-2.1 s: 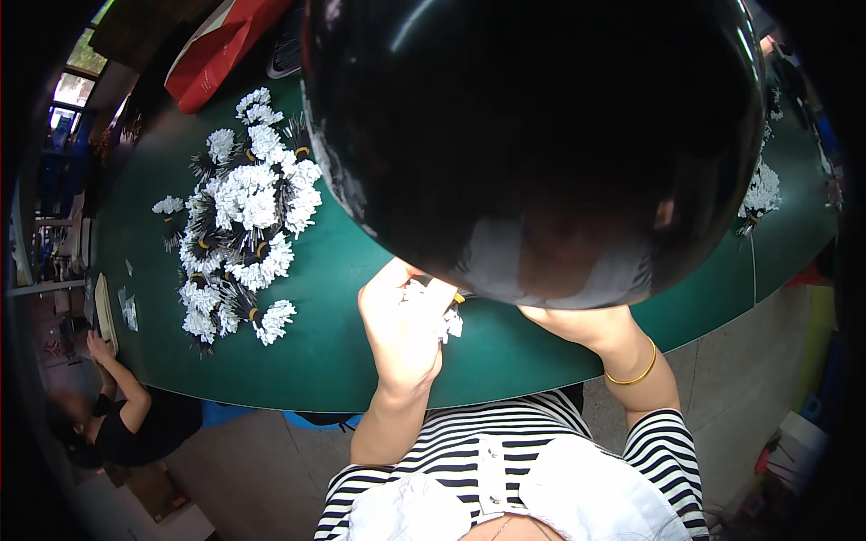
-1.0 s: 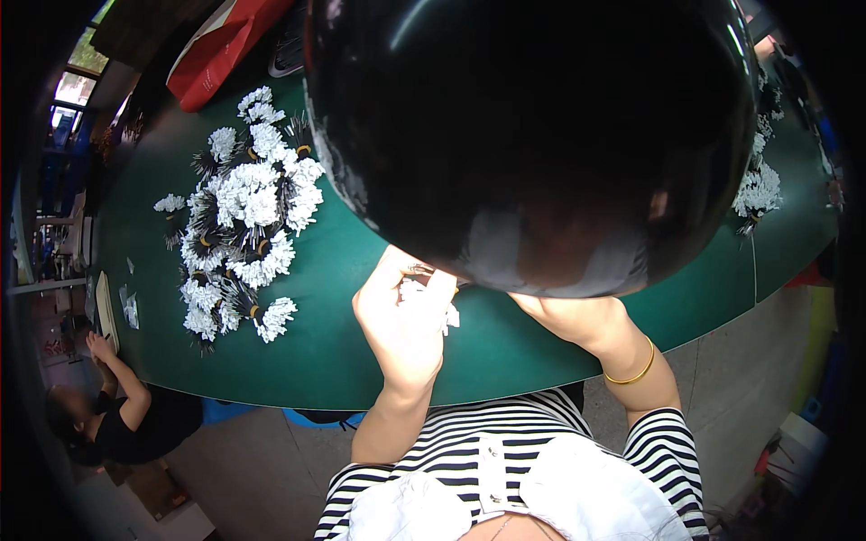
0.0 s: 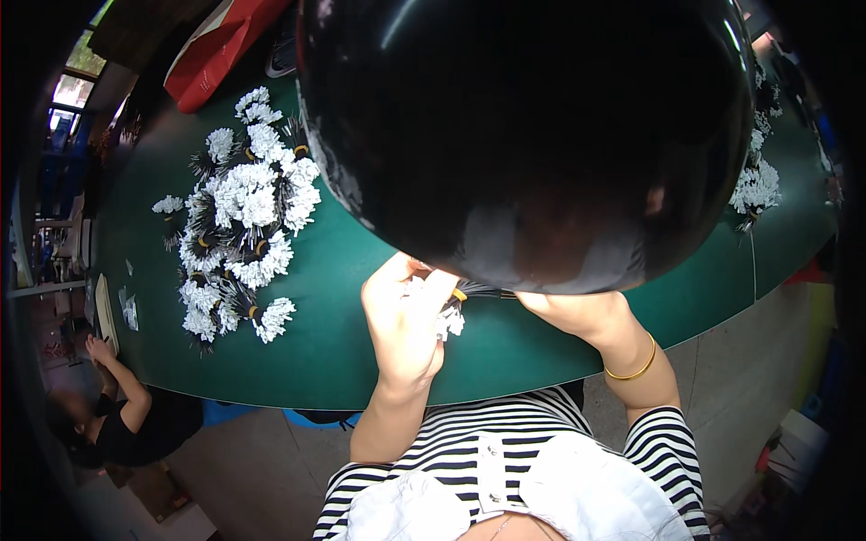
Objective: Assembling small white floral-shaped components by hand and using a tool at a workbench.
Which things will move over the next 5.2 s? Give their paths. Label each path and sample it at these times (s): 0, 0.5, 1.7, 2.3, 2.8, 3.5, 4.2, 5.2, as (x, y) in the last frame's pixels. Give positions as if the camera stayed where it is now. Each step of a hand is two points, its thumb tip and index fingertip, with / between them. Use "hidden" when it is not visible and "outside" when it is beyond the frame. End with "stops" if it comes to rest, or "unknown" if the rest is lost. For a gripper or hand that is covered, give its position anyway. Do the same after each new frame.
banded bundle of black wires with white connectors: (459, 295) (473, 298) (479, 312) (499, 325) (504, 322) (492, 308) (459, 298) (464, 299)
left hand: (446, 261)/(456, 268) (465, 276)/(467, 260) (458, 281)/(466, 271) (476, 299)/(481, 276) (500, 300)/(499, 278) (470, 277)/(477, 281) (445, 269)/(445, 259) (445, 267)/(452, 270)
right hand: (494, 263)/(494, 248) (522, 256)/(523, 239) (515, 256)/(519, 240) (520, 249)/(509, 244) (532, 256)/(509, 248) (519, 251)/(509, 244) (518, 232)/(512, 228) (515, 247)/(512, 232)

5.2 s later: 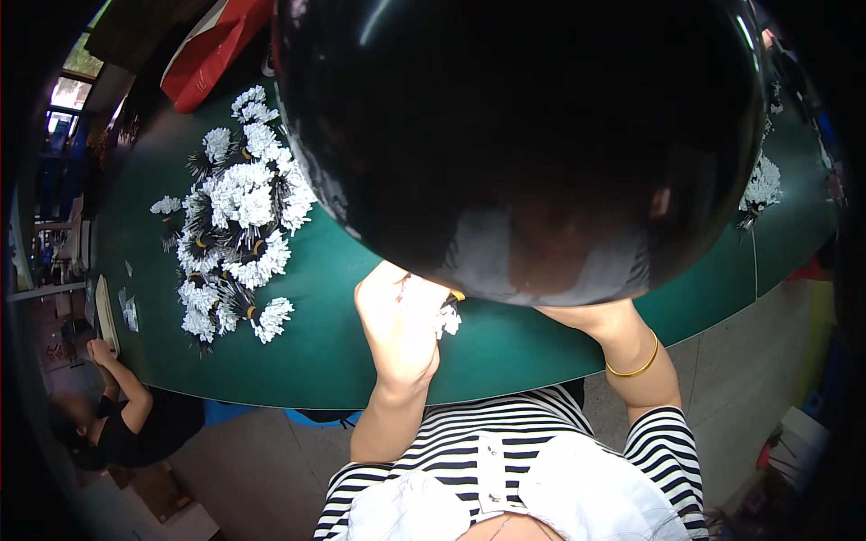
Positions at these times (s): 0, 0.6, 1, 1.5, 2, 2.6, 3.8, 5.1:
banded bundle of black wires with white connectors: (453, 300) (456, 298) (456, 298) (457, 301) (454, 301) (498, 314) (467, 281) (476, 313)
left hand: (433, 269)/(441, 271) (440, 269)/(446, 254) (443, 269)/(450, 259) (445, 269)/(455, 261) (437, 267)/(451, 264) (489, 292)/(479, 283) (473, 272)/(449, 243) (426, 268)/(454, 256)
right hand: (501, 247)/(498, 232) (499, 257)/(498, 240) (499, 257)/(494, 240) (507, 260)/(498, 243) (502, 256)/(498, 241) (497, 257)/(494, 241) (522, 225)/(520, 212) (507, 262)/(499, 249)

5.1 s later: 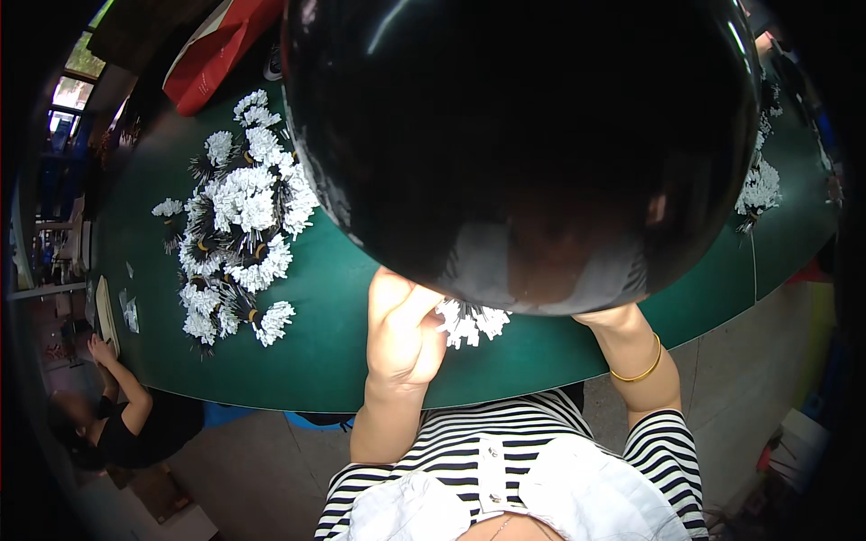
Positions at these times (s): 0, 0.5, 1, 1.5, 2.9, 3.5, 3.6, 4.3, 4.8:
banded bundle of black wires with white connectors: (471, 318) (488, 323) (476, 318) (476, 307) (383, 241) (275, 148) (184, 174) stops
metal tweezers: hidden hidden hidden hidden (556, 268) (551, 271) (544, 280) (498, 266) (501, 235)
left hand: (422, 274)/(449, 262) (478, 294)/(462, 269) (459, 287)/(448, 260) (460, 285)/(452, 280) (343, 259)/(340, 246) (224, 213)/(222, 211) (151, 219)/(136, 219) (480, 258)/(471, 250) (414, 236)/(409, 244)
right hand: (500, 268)/(492, 255) (482, 273)/(498, 252) (499, 260)/(499, 238) (487, 270)/(476, 257) (546, 196)/(550, 216) (551, 189)/(532, 190) (523, 210)/(515, 215) (470, 282)/(453, 256) (526, 241)/(515, 254)

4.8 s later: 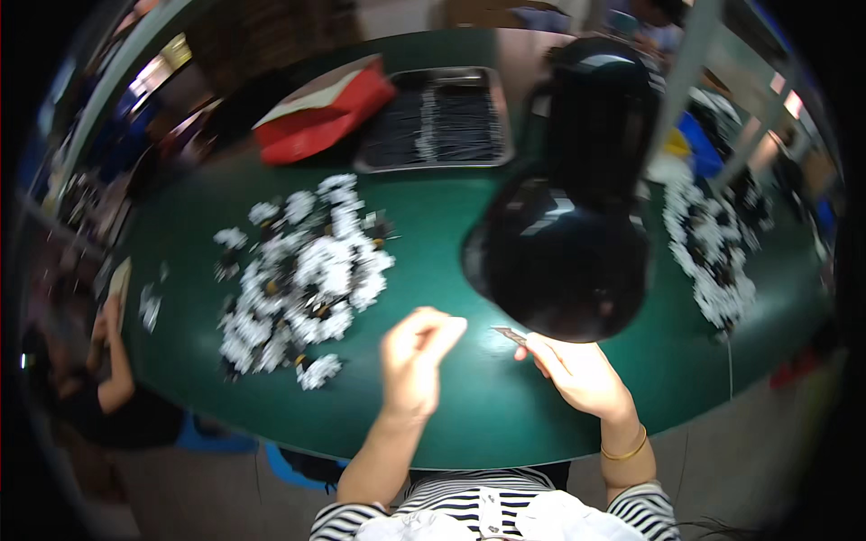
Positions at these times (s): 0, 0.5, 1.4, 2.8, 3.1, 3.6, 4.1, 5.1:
metal tweezers: (518, 339) (684, 315) (705, 284) hidden hidden hidden hidden hidden
banded bundle of black wires with white connectors: hidden (696, 250) (644, 282) (507, 406) (513, 420) (513, 424) (511, 427) hidden
left hand: (457, 331)/(452, 336) (471, 360)/(472, 357) (496, 372)/(499, 349) (482, 374)/(478, 337) (482, 375)/(499, 343) (472, 373)/(494, 360) (467, 371)/(493, 359) (457, 376)/(463, 346)
right hand: (535, 344)/(526, 354) (673, 320)/(677, 323) (687, 267)/(677, 254) (525, 345)/(529, 307) (529, 351)/(518, 322) (526, 353)/(520, 322) (527, 355)/(525, 318) (529, 352)/(529, 313)

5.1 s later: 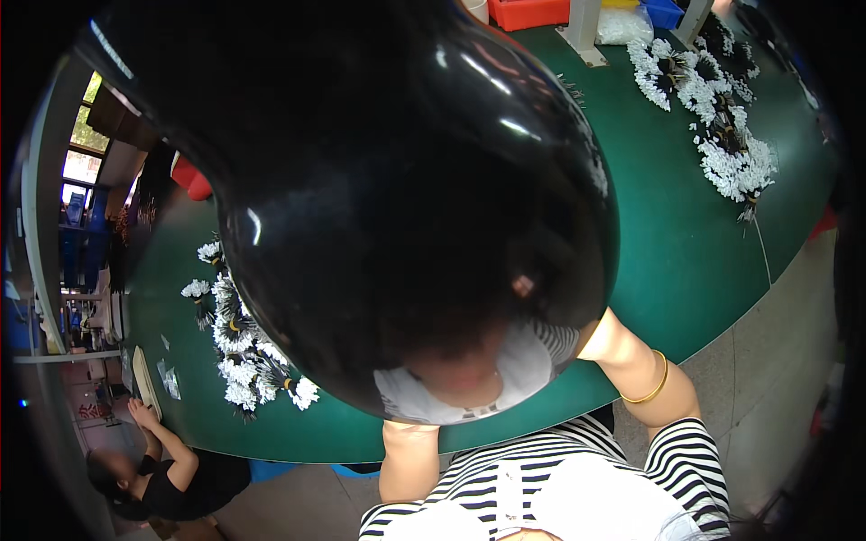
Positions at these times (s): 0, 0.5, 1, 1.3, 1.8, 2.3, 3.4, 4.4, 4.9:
left hand: (437, 354)/(438, 312) (444, 347)/(435, 313) (468, 353)/(433, 317) (453, 349)/(436, 321) (467, 348)/(419, 294) (425, 357)/(453, 321) (443, 351)/(403, 311) (487, 349)/(487, 331) (511, 359)/(508, 340)
right hand: (501, 321)/(489, 266) (504, 309)/(496, 281) (485, 343)/(476, 305) (484, 330)/(474, 305) (488, 344)/(481, 322) (504, 313)/(492, 290) (487, 304)/(475, 305) (478, 339)/(467, 294) (490, 323)/(482, 305)

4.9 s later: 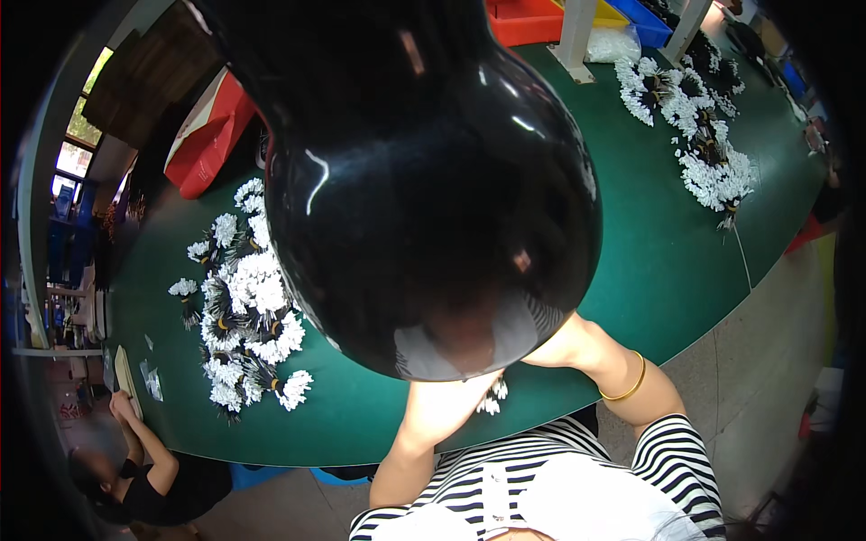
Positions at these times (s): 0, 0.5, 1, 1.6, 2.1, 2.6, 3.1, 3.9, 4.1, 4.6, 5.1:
left hand: (497, 359)/(495, 341) (491, 364)/(491, 343) (480, 363)/(486, 338) (414, 336)/(411, 308) (426, 340)/(436, 301) (422, 337)/(446, 311) (437, 340)/(438, 312) (435, 357)/(436, 330) (430, 368)/(426, 334) (430, 368)/(426, 326) (438, 371)/(429, 325)
right hand: (478, 321)/(471, 304) (488, 312)/(480, 297) (485, 320)/(494, 297) (507, 297)/(489, 267) (492, 314)/(480, 289) (486, 323)/(477, 303) (479, 309)/(471, 302) (476, 326)/(464, 302) (480, 315)/(466, 287) (481, 334)/(467, 304) (483, 323)/(468, 307)

